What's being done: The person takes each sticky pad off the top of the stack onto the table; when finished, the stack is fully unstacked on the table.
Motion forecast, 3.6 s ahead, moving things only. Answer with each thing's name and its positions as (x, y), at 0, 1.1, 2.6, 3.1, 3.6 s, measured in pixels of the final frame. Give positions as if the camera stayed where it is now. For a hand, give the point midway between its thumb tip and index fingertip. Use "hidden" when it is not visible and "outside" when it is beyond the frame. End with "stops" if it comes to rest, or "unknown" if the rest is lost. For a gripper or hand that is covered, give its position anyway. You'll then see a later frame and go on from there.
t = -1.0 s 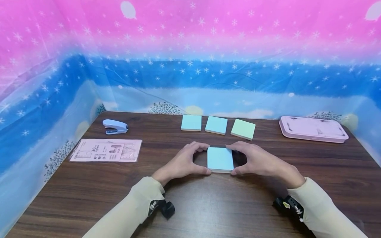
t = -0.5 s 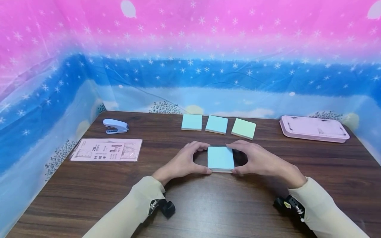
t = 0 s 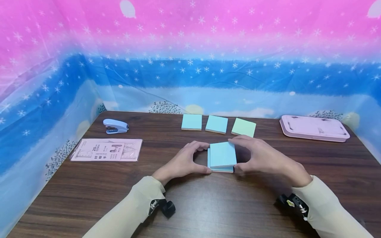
light blue sticky note pad: (223, 154) (246, 136) (268, 144) (267, 146) (267, 147)
right hand: (226, 151) (249, 136) (268, 144) (267, 147) (267, 149)

